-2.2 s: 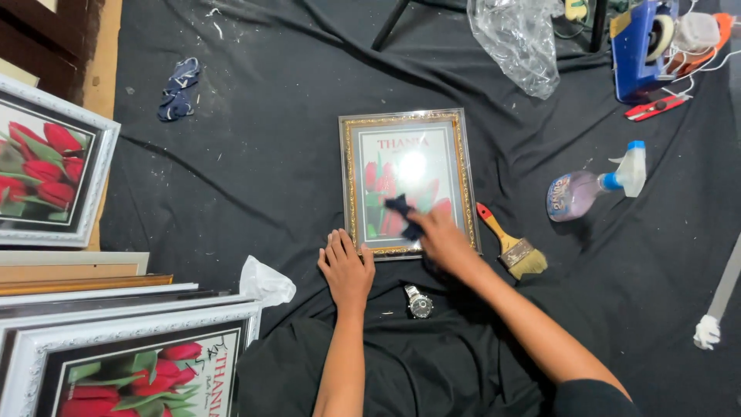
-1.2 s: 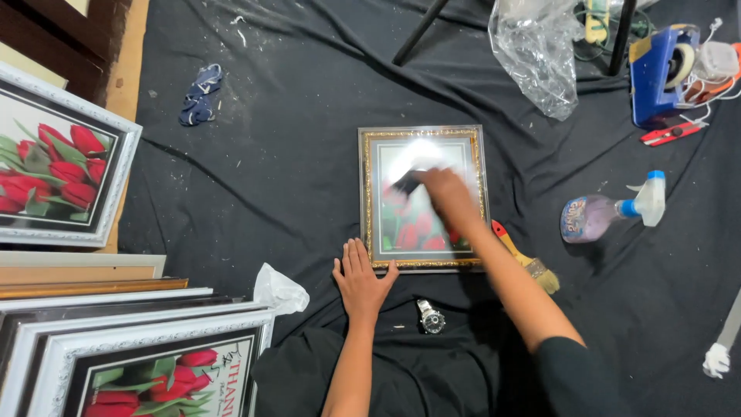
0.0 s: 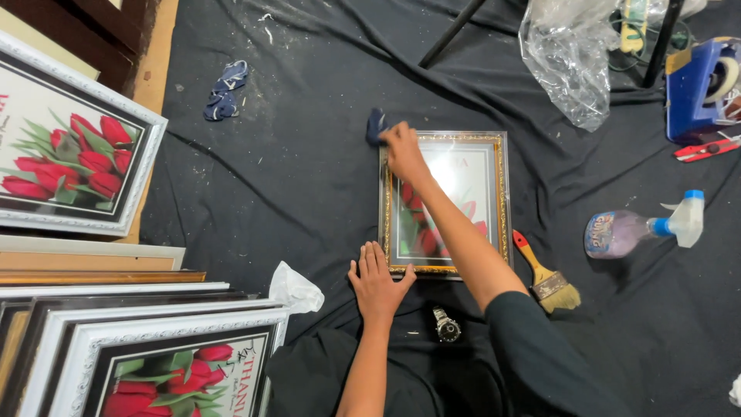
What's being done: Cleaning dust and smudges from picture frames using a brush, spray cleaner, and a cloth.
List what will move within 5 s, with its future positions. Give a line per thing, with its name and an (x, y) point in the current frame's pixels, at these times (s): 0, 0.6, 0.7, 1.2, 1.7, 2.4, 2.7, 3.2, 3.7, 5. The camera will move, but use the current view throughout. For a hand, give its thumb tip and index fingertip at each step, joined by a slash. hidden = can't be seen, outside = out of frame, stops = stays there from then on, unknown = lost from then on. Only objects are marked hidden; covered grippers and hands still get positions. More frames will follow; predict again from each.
dark navy wiping cloth: (377, 127) (398, 245) (440, 250) (370, 275) (485, 260) (479, 145) (397, 155) (403, 200) (410, 252) (500, 121)
left hand: (410, 266)/(376, 243) (406, 265)/(377, 245) (400, 260)/(378, 247) (347, 243)/(354, 244) (400, 250)/(379, 232) (391, 249)/(380, 224) (384, 242)/(381, 224) (392, 237)/(376, 218) (397, 246)/(381, 213) (397, 243)/(382, 209)
right hand: (389, 150)/(380, 138) (418, 254)/(410, 244) (460, 264)/(456, 249) (387, 288)/(376, 282) (506, 266)/(503, 252) (490, 140)/(484, 127) (403, 148)/(393, 136) (420, 281)/(407, 280) (401, 279)/(397, 263) (486, 135)/(487, 138)

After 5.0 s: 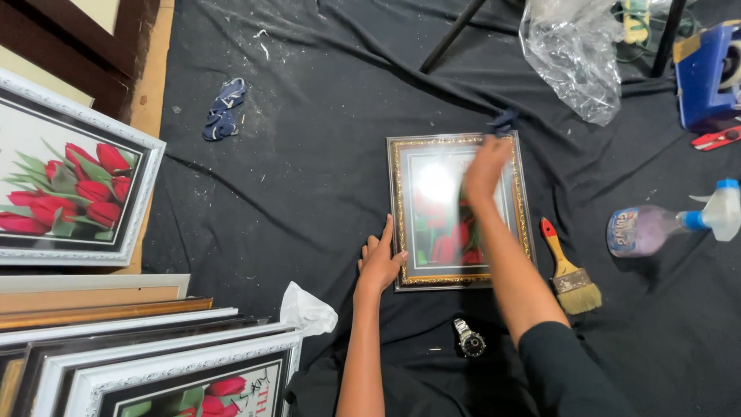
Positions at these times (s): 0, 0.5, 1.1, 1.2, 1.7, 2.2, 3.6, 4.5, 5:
dark navy wiping cloth: (502, 123) (379, 194) (421, 266) (402, 273) (421, 211) (401, 174) (405, 268) (430, 134) (462, 230)
left hand: (406, 252)/(389, 218) (401, 246)/(390, 222) (398, 246)/(389, 220) (396, 247)/(388, 220) (400, 243)/(390, 216) (399, 243)/(390, 218) (386, 238)/(394, 225) (410, 249)/(394, 220) (407, 249)/(394, 221)
right hand: (489, 138)/(490, 141) (398, 213)/(389, 206) (425, 286)/(412, 275) (405, 294)/(392, 284) (422, 235)/(415, 213) (406, 194)/(396, 174) (413, 281)/(395, 270) (435, 150)/(429, 136) (471, 237)/(465, 232)

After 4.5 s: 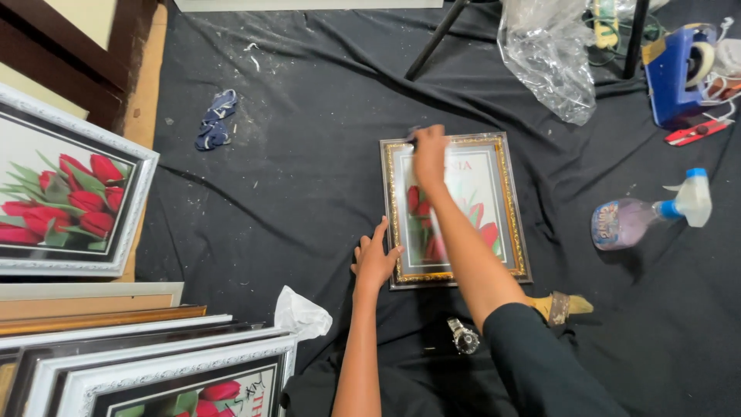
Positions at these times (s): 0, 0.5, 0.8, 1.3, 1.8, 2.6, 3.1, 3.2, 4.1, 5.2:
dark navy wiping cloth: (415, 136) (450, 225) (435, 244) (486, 233) (486, 233) (516, 241) (507, 196) (479, 189) (418, 135) (422, 259)
paintbrush with red-tipped yellow handle: (552, 307) (552, 307) (552, 307) (552, 307) (595, 294) (605, 291) stops
right hand: (420, 153)/(414, 139) (460, 233)/(453, 228) (440, 262)/(434, 256) (518, 247)/(527, 244) (584, 306)/(588, 289) (516, 259)/(516, 247) (511, 210)/(516, 198) (473, 206)/(484, 193) (432, 150)/(420, 139) (434, 283)/(421, 273)

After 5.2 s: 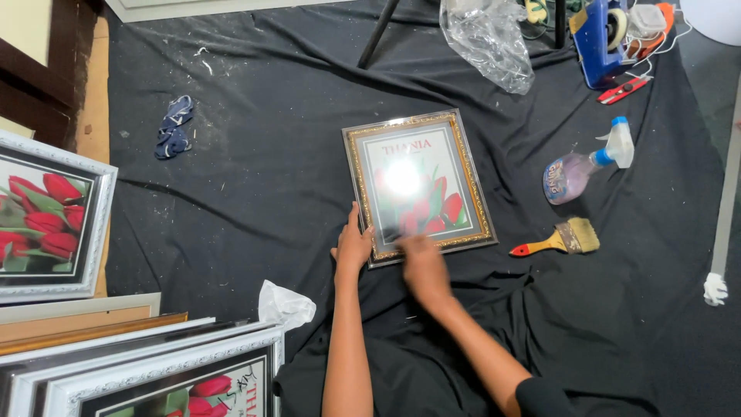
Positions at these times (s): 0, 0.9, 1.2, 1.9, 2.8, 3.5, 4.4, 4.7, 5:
gold-trimmed picture frame: (418, 186) (418, 186) (418, 186) (418, 186) (429, 198) (472, 167) (434, 214) (434, 199) (433, 195)
dark navy wiping cloth: (396, 234) (357, 124) (349, 180) (501, 218) (542, 197) stops
left hand: (372, 225)/(354, 205) (375, 221)/(359, 200) (359, 225)/(358, 204) (364, 217)/(358, 211) (378, 206)/(368, 209) (430, 222)/(420, 211) (390, 220)/(375, 214) (383, 213)/(372, 216) (388, 213)/(373, 213)
right hand: (411, 256)/(397, 248) (368, 135)/(356, 125) (369, 184)/(357, 186) (520, 232)/(504, 222) (477, 217)/(488, 216) (458, 240)/(446, 256) (498, 204)/(496, 200) (496, 207)/(494, 199) (493, 205)/(499, 192)

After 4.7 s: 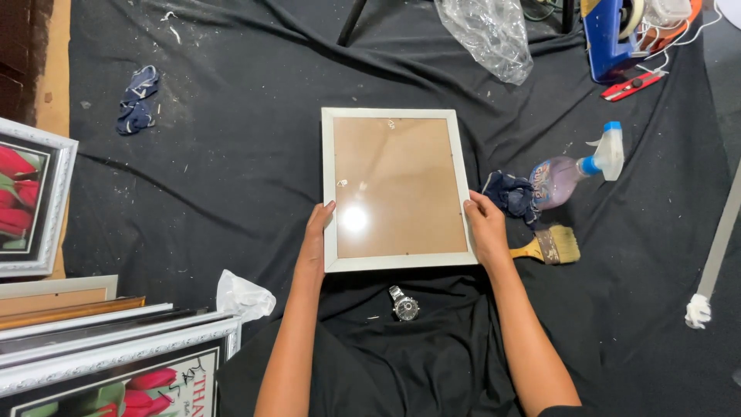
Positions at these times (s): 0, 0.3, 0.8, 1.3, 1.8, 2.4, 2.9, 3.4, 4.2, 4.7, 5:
paintbrush with red-tipped yellow handle: (538, 247) (538, 247) (538, 247) (538, 247) (538, 247) (538, 247) (522, 244) (444, 240) (461, 188) (478, 173) (377, 240)
left hand: (334, 201)/(329, 201) (342, 201)/(332, 197) (359, 220)/(337, 199) (358, 232)/(343, 215) (361, 269)/(332, 261) stops
right hand: (465, 201)/(467, 192) (459, 200)/(471, 185) (438, 211)/(449, 190) (438, 213)/(449, 194) (520, 211)/(540, 219) (554, 198)/(584, 206) (503, 257)/(503, 245) (449, 253)/(434, 242) (469, 203)/(454, 187) (480, 181)/(472, 179) (386, 240)/(378, 237)

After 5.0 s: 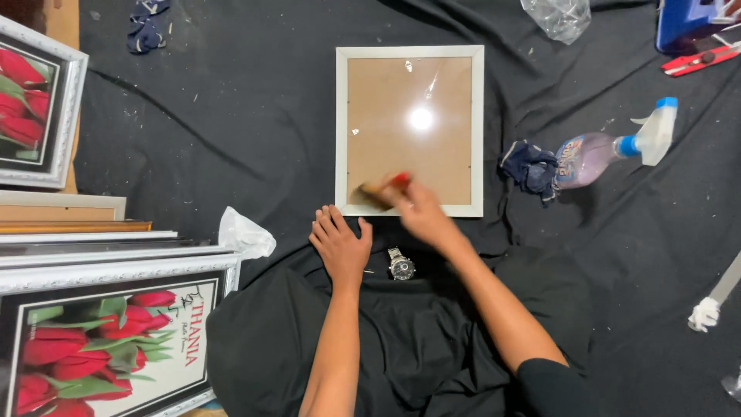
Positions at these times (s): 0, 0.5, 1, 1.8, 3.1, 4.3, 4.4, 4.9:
paintbrush with red-tipped yellow handle: (380, 192) (352, 207) (360, 192) (395, 163) (470, 60) (343, 106) (349, 148) (490, 195)
right hand: (389, 193)/(382, 189) (369, 220)/(357, 211) (381, 209)/(367, 204) (399, 160)/(398, 170) (469, 73)/(471, 65) (362, 138)/(341, 128) (373, 177)/(345, 167) (494, 203)/(493, 194)

